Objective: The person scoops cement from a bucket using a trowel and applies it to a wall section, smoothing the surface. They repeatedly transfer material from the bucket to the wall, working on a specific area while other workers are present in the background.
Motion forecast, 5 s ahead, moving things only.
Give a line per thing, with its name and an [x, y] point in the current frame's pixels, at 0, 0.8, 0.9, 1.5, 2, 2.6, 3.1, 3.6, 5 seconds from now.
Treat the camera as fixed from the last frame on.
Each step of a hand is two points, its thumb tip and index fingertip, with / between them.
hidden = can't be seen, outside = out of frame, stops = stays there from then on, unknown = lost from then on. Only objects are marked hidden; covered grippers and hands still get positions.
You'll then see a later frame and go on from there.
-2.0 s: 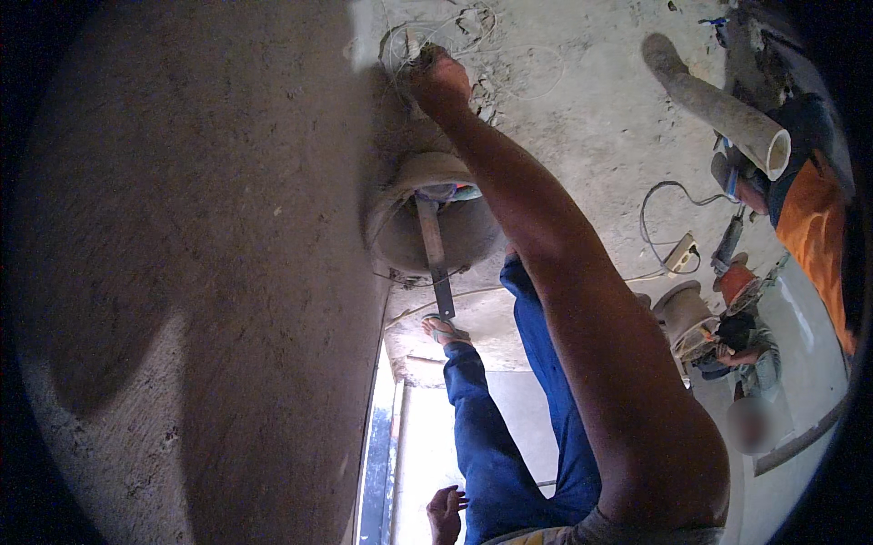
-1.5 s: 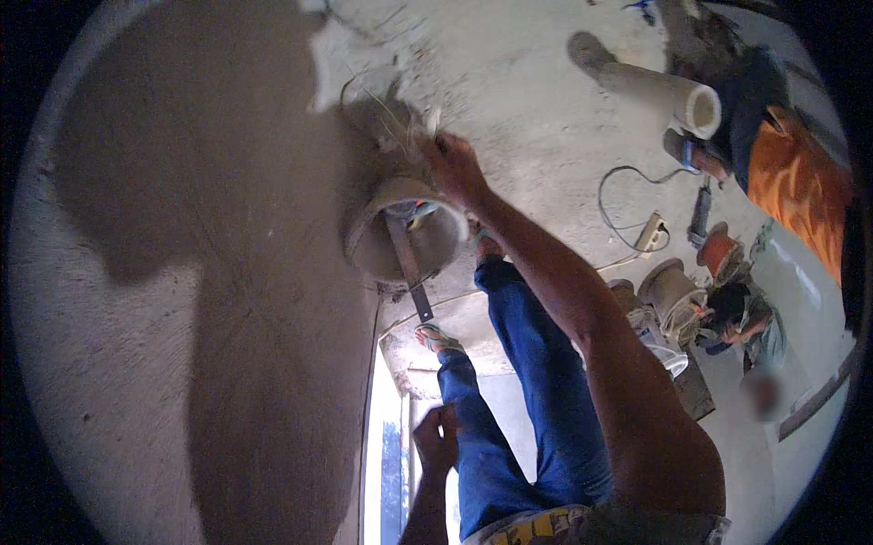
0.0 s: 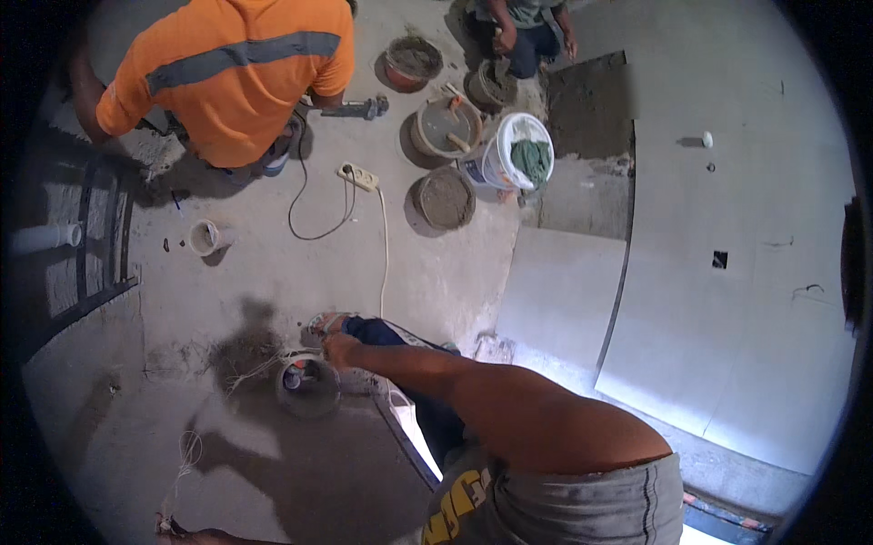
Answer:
wooden stick wound with white string (plumb line): [168, 522] hidden hidden [288, 450] [301, 412] [402, 496] outside outside [627, 535]
right hand: [338, 362]/[340, 361] [408, 334]/[411, 327] [405, 336]/[409, 330] [322, 284]/[317, 278] [294, 312]/[284, 298] [458, 511]/[458, 499] outside outside outside

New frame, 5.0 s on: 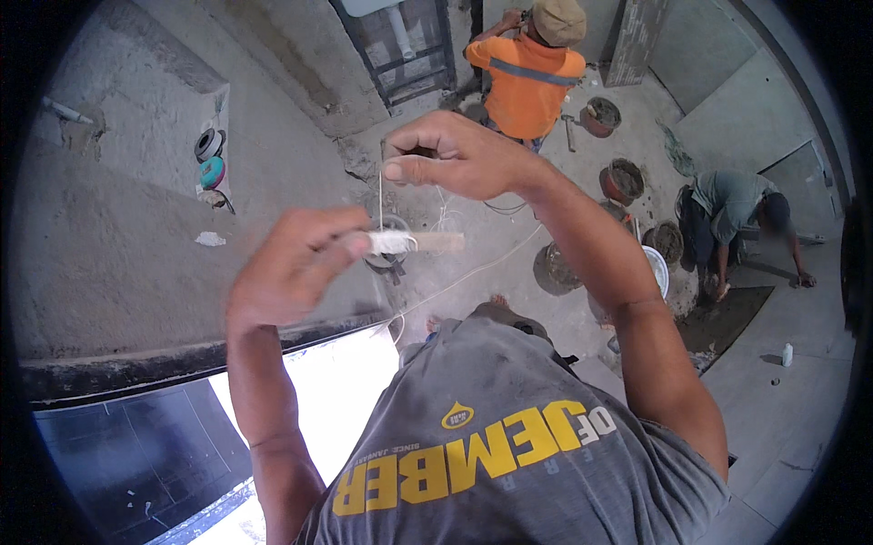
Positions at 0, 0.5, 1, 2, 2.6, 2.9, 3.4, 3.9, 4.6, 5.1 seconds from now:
wooden stick wound with white string (plumb line): [396, 243] [321, 144] [331, 145] [340, 201] [418, 312] [359, 246] [437, 252] [462, 181] [498, 274] [508, 269]
left hand: [367, 243]/[359, 243] [301, 174]/[295, 185] [299, 182]/[296, 185] [322, 215]/[311, 222] [377, 293]/[377, 304] [313, 231]/[333, 248] [422, 258]/[401, 254] [436, 185]/[415, 202] [482, 272]/[473, 261] [502, 270]/[481, 267]
right hand: [385, 173]/[404, 187] [363, 220]/[391, 235] [370, 225]/[390, 230] [367, 205]/[383, 213] [408, 179]/[423, 192] [411, 217]/[431, 228] [444, 209]/[450, 217] [464, 250]/[465, 254] [500, 309]/[500, 314] [491, 307]/[490, 311]

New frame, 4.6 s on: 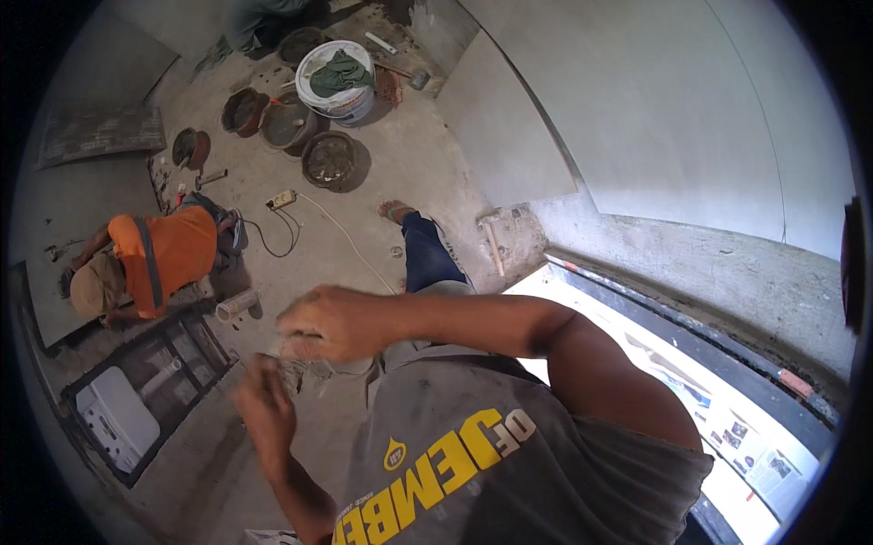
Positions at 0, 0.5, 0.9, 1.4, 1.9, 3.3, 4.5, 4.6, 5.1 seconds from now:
wooden stick wound with white string (plumb line): [267, 357] [254, 359] [194, 349] [257, 354] [119, 327] [136, 371] [147, 490] [153, 497] outside
left hand: [276, 366]/[273, 370] [251, 375]/[261, 386] [203, 366]/[217, 370] [217, 358]/[222, 363] [136, 345]/[150, 352] [142, 387]/[155, 396] [162, 514]/[152, 489] [167, 525]/[156, 500] outside
right hand: [290, 366]/[308, 345] [297, 365]/[312, 351] [278, 376]/[295, 359] [214, 321]/[237, 296] [170, 365]/[209, 353] [139, 362]/[146, 352] [183, 422]/[182, 413] [182, 418]/[182, 407] [186, 346]/[183, 339]

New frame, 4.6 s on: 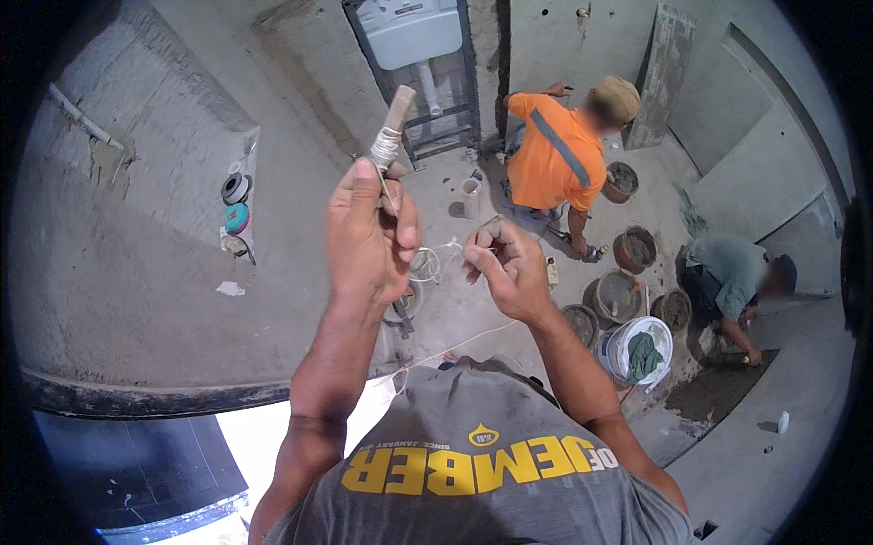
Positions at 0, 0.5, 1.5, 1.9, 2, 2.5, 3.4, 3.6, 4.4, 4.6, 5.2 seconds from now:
wooden stick wound with white string (plumb line): [387, 140] [253, 137] [217, 73] [231, 63] [230, 60] [234, 22] [236, 32] [239, 25] [220, 52] [218, 55] [234, 123]
left hand: [356, 161]/[395, 166] [235, 163]/[265, 154] [215, 127]/[234, 119] [220, 113]/[239, 103] [220, 108]/[239, 98] [225, 90]/[239, 76] [220, 90]/[234, 75] [220, 89]/[235, 75] [209, 83]/[223, 76] [199, 101]/[213, 97] [230, 151]/[238, 153]
right hand: [470, 252]/[479, 254] [486, 196]/[495, 197] [293, 177]/[283, 154] [311, 142]/[301, 143] [311, 140]/[303, 142] [300, 119]/[296, 100] [316, 94]/[317, 97] [323, 83]/[321, 87] [330, 147]/[333, 141] [287, 149]/[278, 125] [257, 154]/[261, 157]

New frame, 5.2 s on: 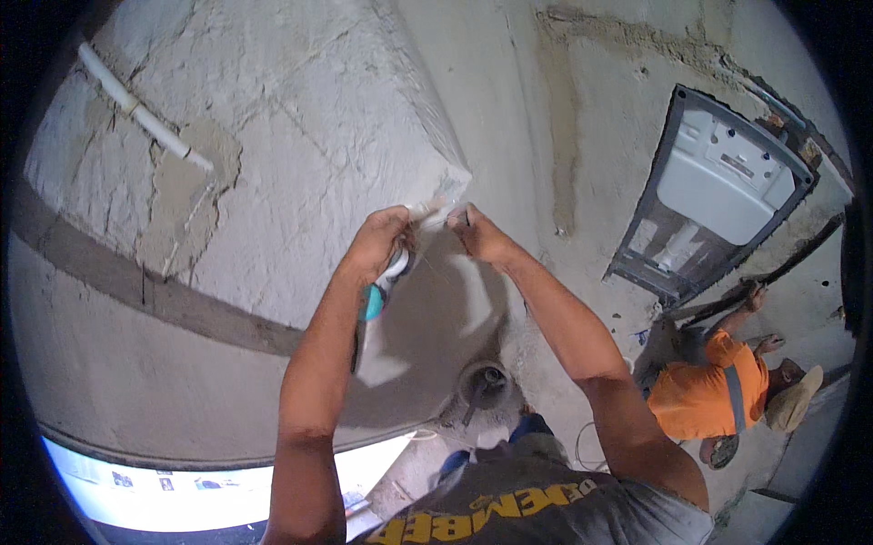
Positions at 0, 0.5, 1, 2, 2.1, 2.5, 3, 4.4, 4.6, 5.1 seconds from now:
wooden stick wound with white string (plumb line): [423, 213] [422, 175] [430, 194] [446, 288] [446, 288] hidden hidden hidden hidden hidden
left hand: [409, 211]/[421, 219] [410, 190]/[406, 193] [422, 201]/[416, 201] [510, 348]/[516, 340] [481, 430]/[487, 429] [459, 481]/[459, 476] [496, 526]/[495, 518] [511, 528]/[511, 518] [513, 533]/[513, 523] [521, 520]/[520, 511]
right hand: [449, 220]/[454, 221] [438, 177]/[436, 171] [465, 207]/[465, 194] [428, 512]/[429, 513] [414, 521]/[413, 522] outside outside outside outside outside

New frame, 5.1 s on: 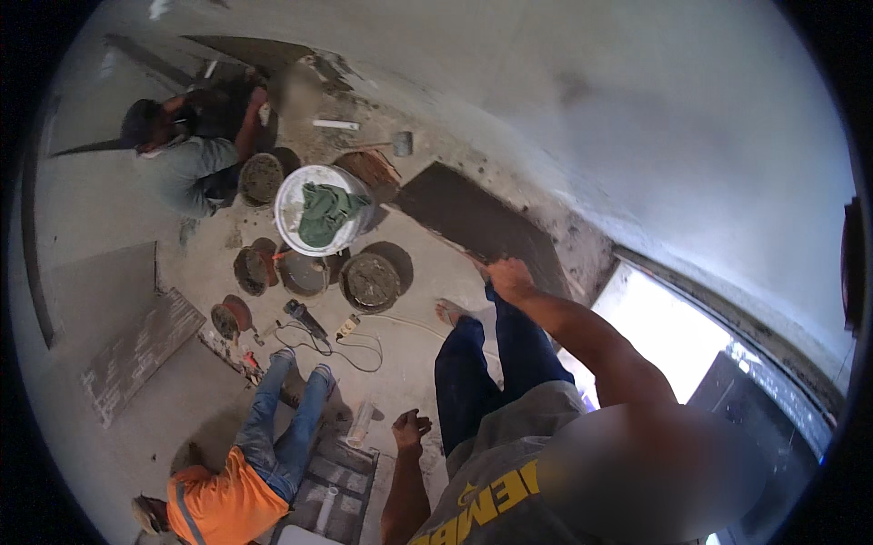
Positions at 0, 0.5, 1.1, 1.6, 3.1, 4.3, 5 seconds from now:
large grey rectangular tile: [480, 229] [495, 215] [490, 266] [498, 292] [505, 279] [478, 181] [473, 172]
left hand: [414, 412]/[418, 410] [411, 416]/[414, 411] [371, 412]/[375, 408] [378, 381]/[378, 383] [358, 371]/[362, 372] [455, 400]/[461, 393] [469, 426]/[475, 416]
right hand: [495, 279]/[496, 276] [525, 236]/[527, 232] [520, 280]/[522, 271] [520, 306]/[521, 298] [538, 287]/[543, 284] [519, 168]/[510, 171] [531, 141]/[529, 142]

